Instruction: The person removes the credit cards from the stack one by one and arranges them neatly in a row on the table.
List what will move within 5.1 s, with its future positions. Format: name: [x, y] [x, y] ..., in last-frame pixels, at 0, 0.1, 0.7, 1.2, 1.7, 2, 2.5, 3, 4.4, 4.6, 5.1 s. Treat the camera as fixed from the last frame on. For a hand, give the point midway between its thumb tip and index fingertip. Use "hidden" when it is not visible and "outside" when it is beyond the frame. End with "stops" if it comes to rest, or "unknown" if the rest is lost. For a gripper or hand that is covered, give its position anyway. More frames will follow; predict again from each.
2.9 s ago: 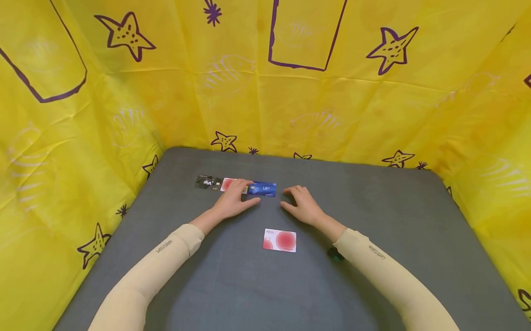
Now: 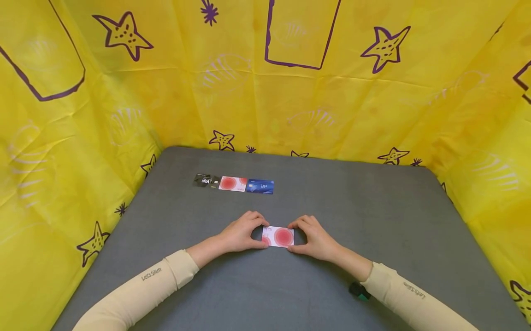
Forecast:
red and white card: [278, 236] [278, 236] [278, 237] [279, 235] [280, 235] [282, 232] [288, 225] [290, 219] [288, 198] [288, 196] [289, 192]
left hand: [265, 238] [265, 239] [265, 238] [266, 237] [267, 236] [270, 234] [275, 227] [277, 221] [276, 199] [277, 197] [277, 192]
right hand: [285, 242] [285, 242] [285, 241] [287, 239] [288, 239] [290, 237] [296, 230] [297, 223] [294, 200] [295, 198] [294, 194]

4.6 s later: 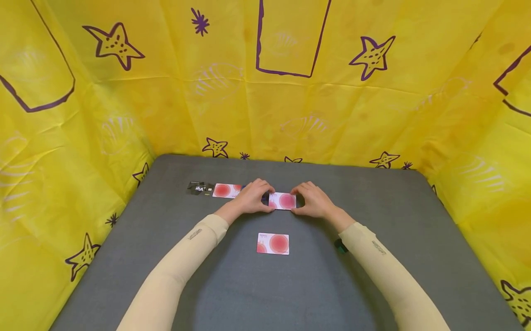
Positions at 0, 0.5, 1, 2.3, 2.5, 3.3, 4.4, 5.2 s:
right hand: [288, 203] [288, 199] [288, 197] [288, 197] [289, 197] [293, 202] [288, 224] [283, 239]

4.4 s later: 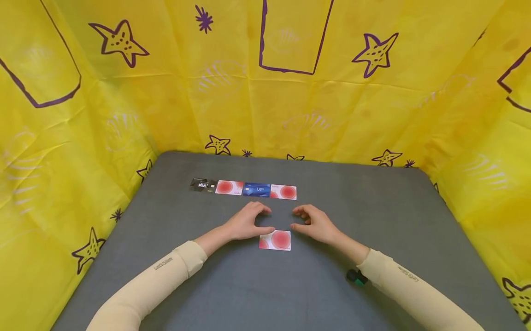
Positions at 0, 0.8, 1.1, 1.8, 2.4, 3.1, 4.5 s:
red and white card: [275, 240] [275, 240] [275, 240] [275, 241] [275, 240] [275, 239] [279, 229]
left hand: [269, 224] [264, 238] [262, 241] [261, 243] [261, 242] [261, 241] [265, 231]
right hand: [290, 221] [285, 235] [282, 239] [281, 245] [281, 244] [282, 243] [287, 233]

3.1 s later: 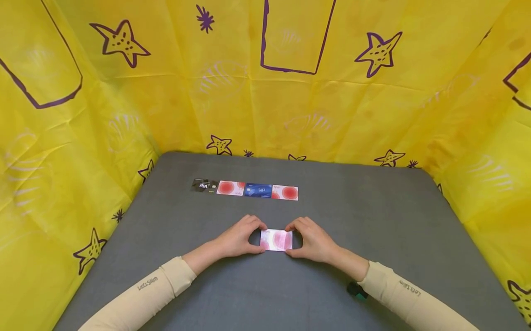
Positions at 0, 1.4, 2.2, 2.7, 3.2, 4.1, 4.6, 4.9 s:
red and white card: [276, 240] [281, 229] [292, 222] [299, 215] [308, 208] [314, 199] stops
left hand: [262, 242] [266, 232] [277, 224] [287, 216] [296, 209] [303, 199] stops
right hand: [283, 244] [288, 235] [299, 226] [307, 219] [315, 211] [321, 202] stops

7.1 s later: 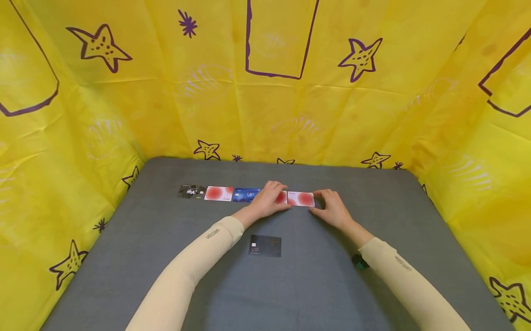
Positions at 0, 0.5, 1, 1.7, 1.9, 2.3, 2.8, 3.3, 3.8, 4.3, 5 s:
left hand: [286, 198] [280, 203] [273, 211] [264, 226] [260, 231] [256, 240] [254, 245] stops
right hand: [310, 202] [302, 208] [296, 213] [287, 223] [282, 230] [276, 238] [272, 247] stops

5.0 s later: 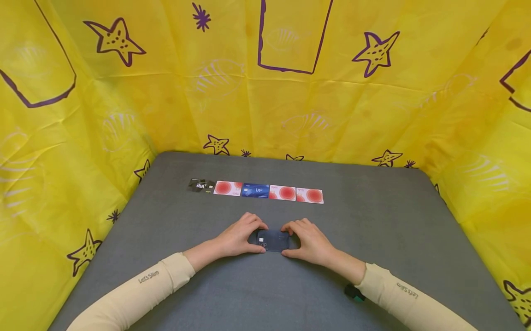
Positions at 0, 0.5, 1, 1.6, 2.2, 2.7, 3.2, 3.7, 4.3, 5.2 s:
black VIP card: [273, 241] [273, 240] [273, 241] [277, 238] [284, 231] [296, 226] [309, 219] [319, 213] [330, 207] [339, 201]
left hand: [263, 243] [263, 243] [263, 244] [265, 240] [272, 234] [285, 227] [299, 220] [311, 213] [321, 208] [330, 201]
right hand: [279, 245] [279, 245] [280, 246] [284, 242] [291, 235] [304, 228] [317, 223] [327, 216] [337, 210] [346, 203]

